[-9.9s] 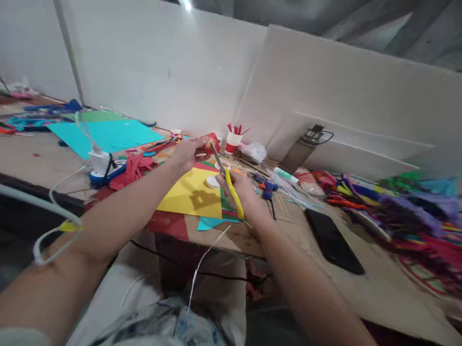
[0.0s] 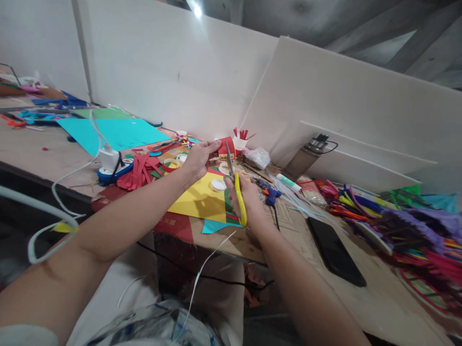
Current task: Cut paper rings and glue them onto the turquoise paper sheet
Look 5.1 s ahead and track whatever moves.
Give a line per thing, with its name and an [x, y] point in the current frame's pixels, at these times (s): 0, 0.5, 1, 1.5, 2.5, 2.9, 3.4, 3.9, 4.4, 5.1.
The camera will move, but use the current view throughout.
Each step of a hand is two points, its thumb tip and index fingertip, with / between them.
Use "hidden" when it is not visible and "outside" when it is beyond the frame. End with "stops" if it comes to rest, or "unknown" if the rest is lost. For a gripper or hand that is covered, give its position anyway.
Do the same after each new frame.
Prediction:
yellow-handled scissors: hidden [236, 183] [236, 182] [235, 183] [235, 182] [234, 182] [236, 182] [241, 180] [246, 178] [259, 169]
red paper cup piece: [225, 148] [225, 148] [224, 148] [224, 148] [223, 147] [221, 147] [223, 148] [223, 153] [217, 150] [233, 163]
left hand: [223, 140]/[220, 145] [225, 140]/[219, 148] [221, 137]/[219, 145] [227, 138]/[218, 149] [225, 138]/[216, 147] [221, 138]/[216, 144] [224, 139]/[217, 147] [223, 145]/[218, 149] [219, 142]/[216, 148] [237, 158]/[232, 163]

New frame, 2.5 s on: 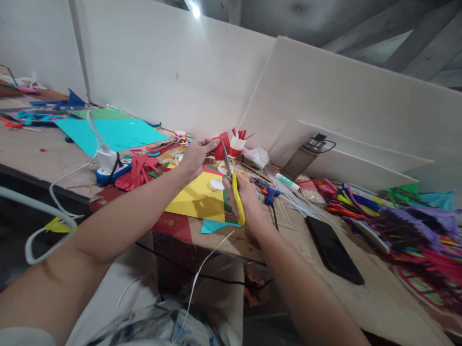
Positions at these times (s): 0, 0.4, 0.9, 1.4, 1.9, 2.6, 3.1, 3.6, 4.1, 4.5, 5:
yellow-handled scissors: [233, 182] [233, 182] [234, 182] [239, 180] [244, 177] [257, 168] [252, 172] [253, 171] [245, 174] [246, 170] [234, 177]
red paper cup piece: [221, 147] [219, 147] [221, 148] [222, 153] [215, 150] [231, 163] [227, 167] [232, 167] [227, 174] [223, 160] [217, 151]
left hand: [223, 138]/[215, 147] [219, 138]/[215, 144] [222, 139]/[215, 147] [221, 145]/[217, 149] [217, 142]/[214, 147] [235, 157]/[231, 163] [236, 164]/[233, 159] [233, 157]/[233, 158] [236, 171]/[232, 166] [232, 153]/[226, 155] [224, 143]/[217, 144]

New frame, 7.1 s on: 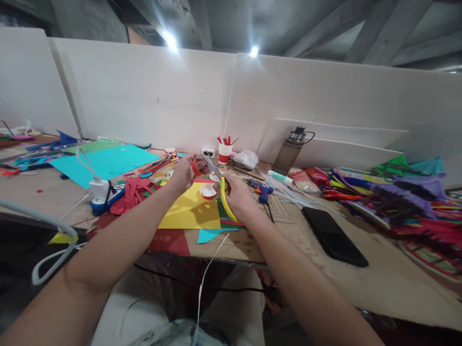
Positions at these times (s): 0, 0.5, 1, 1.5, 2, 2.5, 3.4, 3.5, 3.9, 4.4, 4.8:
yellow-handled scissors: [222, 184] [222, 184] [222, 184] [221, 184] [222, 184] [222, 184] [235, 172] [229, 177] [220, 184] stops
red paper cup piece: [199, 164] [198, 164] [197, 163] [198, 162] [197, 162] [198, 162] [213, 172] [207, 165] [200, 161] stops
right hand: [215, 184]/[217, 180] [216, 184]/[218, 183] [214, 186]/[216, 183] [216, 185]/[217, 180] [217, 186]/[217, 185] [217, 186]/[218, 187] [223, 174]/[224, 169] [219, 176]/[220, 172] [213, 184]/[216, 186] stops

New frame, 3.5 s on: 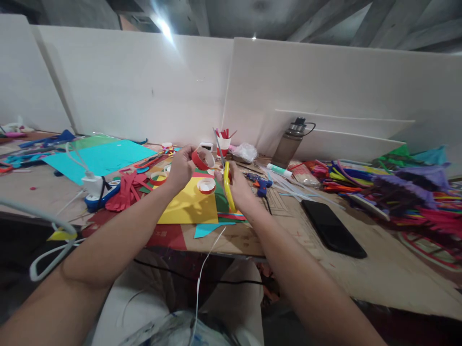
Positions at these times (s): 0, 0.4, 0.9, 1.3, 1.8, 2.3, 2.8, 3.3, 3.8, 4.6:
yellow-handled scissors: [225, 171] [217, 178] stops
red paper cup piece: [203, 159] [195, 155] [194, 155] [193, 153] [193, 155] [191, 154] [193, 156] [192, 155] [191, 154] [187, 151]
left hand: [207, 154]/[203, 156] [197, 146]/[193, 148] [196, 143]/[191, 148] [194, 143]/[192, 148] [199, 149]/[194, 155] [198, 148]/[193, 153] [197, 153]/[192, 156] [197, 149]/[195, 152] [200, 153]/[193, 156] [197, 145]/[193, 152]
right hand: [215, 170]/[217, 167] [210, 179]/[213, 180] [209, 180]/[211, 180] [210, 181]/[211, 178] [211, 181]/[212, 177] [211, 181]/[212, 181] stops

